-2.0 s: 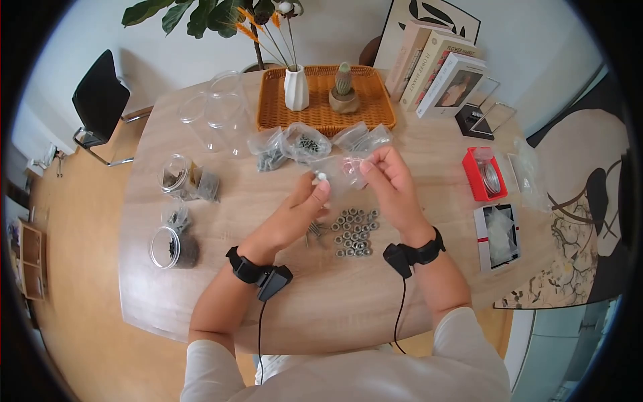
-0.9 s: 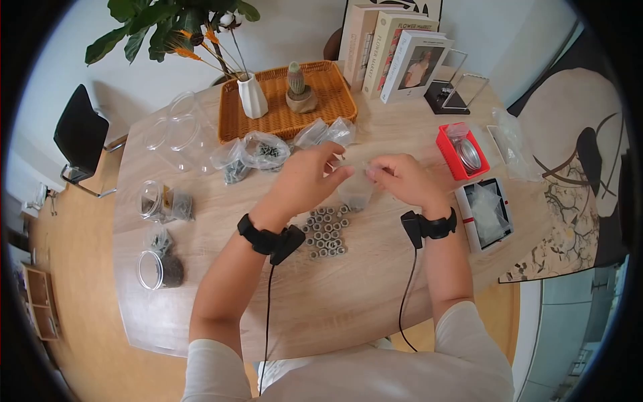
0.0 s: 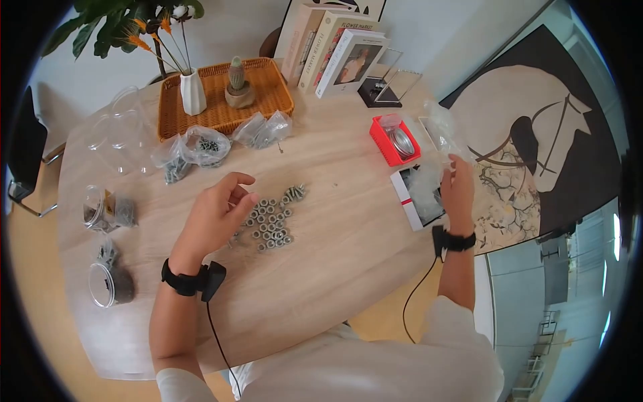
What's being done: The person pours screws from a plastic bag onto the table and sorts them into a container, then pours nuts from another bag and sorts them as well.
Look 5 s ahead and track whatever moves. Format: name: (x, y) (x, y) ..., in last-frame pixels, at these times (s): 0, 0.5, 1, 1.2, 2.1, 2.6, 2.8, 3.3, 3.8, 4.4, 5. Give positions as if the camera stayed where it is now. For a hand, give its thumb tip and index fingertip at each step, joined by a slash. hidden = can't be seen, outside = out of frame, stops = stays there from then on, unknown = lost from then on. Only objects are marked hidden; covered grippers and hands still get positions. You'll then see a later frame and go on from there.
small clear plastic bag: (274, 129) (274, 129) (274, 129) (274, 130) (250, 164) (245, 179) (250, 172) (248, 177) (259, 173) (261, 170) (261, 168)
bunch of tiny screws: hidden hidden (266, 137) (265, 140) (238, 183) (232, 191) (234, 188) (238, 183) (255, 179) (260, 181) (263, 183)
left hand: (254, 197)/(249, 184) (255, 201)/(250, 189) (226, 192)/(224, 188) (222, 188)/(221, 184) (229, 179)/(232, 176) (223, 178)/(221, 176) (232, 167)/(229, 166) (229, 183)/(229, 175) (238, 164)/(239, 152) (246, 167)/(245, 149) (247, 175)/(242, 163)
right hand: (444, 171)/(445, 157) (414, 184)/(416, 184) (289, 137)/(295, 125) (276, 135)/(286, 132) (264, 141)/(260, 143) (258, 177)/(259, 158) (262, 175)/(257, 150) (256, 172)/(256, 172) (271, 170)/(271, 166) (275, 166)/(275, 165) (273, 162)/(278, 160)

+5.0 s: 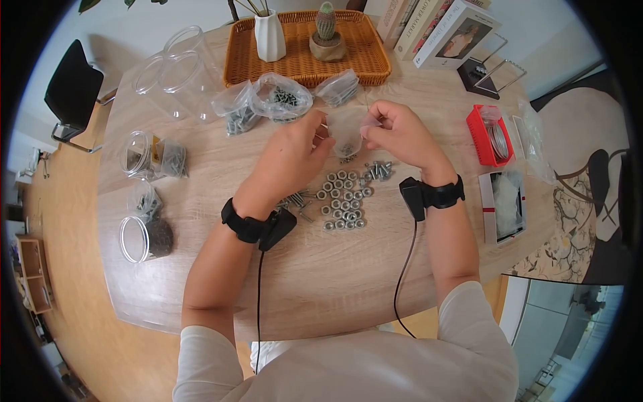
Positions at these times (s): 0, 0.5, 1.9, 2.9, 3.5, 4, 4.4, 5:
small clear plastic bag: (346, 134) (345, 119) (517, 195) (486, 195) (510, 201) stops
small clear plastic bag: (338, 87) (338, 87) (338, 87) (338, 87) (338, 87) (338, 87) (337, 90) (337, 120)
bunch of long thin screws: (341, 91) (341, 91) (341, 91) (341, 91) (341, 91) (341, 91) (339, 95) (338, 138)
left hand: (329, 141)/(325, 125) (331, 149)/(325, 118) (345, 139)/(326, 118) unknown
right hand: (361, 131)/(367, 130) (360, 121)/(361, 125) (527, 209)/(528, 203) (474, 205)/(484, 186) (531, 199)/(529, 193) (520, 171)/(521, 163) (353, 90)/(347, 75) (364, 116)/(357, 111)

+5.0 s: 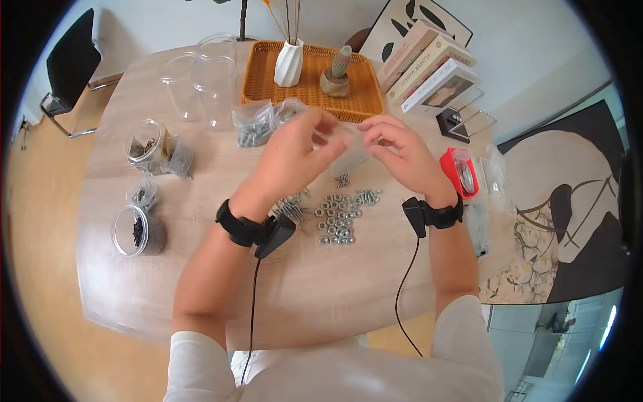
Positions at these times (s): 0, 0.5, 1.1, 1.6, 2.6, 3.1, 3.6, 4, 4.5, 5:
small clear plastic bag: (349, 149) (367, 157) (405, 200) (386, 219) (406, 219) (384, 256) (413, 238) (485, 220) (475, 233) (478, 232)
bunch of long thin screws: (344, 164) (352, 174) (404, 207) (382, 218) stops
left hand: (340, 140)/(328, 132) (348, 150)/(339, 150) (358, 157)/(352, 154) (341, 137)/(338, 131) (333, 127)/(328, 121) (329, 120)/(325, 115) (328, 124)/(325, 117) (333, 128)/(332, 122) unknown
right hand: (372, 148)/(368, 143) (387, 165)/(380, 150) (420, 190)/(407, 183) (390, 222)/(394, 207) (419, 215)/(417, 217) (394, 237)/(393, 248) (435, 224)/(430, 226) (495, 223)/(501, 219) (478, 254)/(485, 248) (481, 255)/(491, 240)

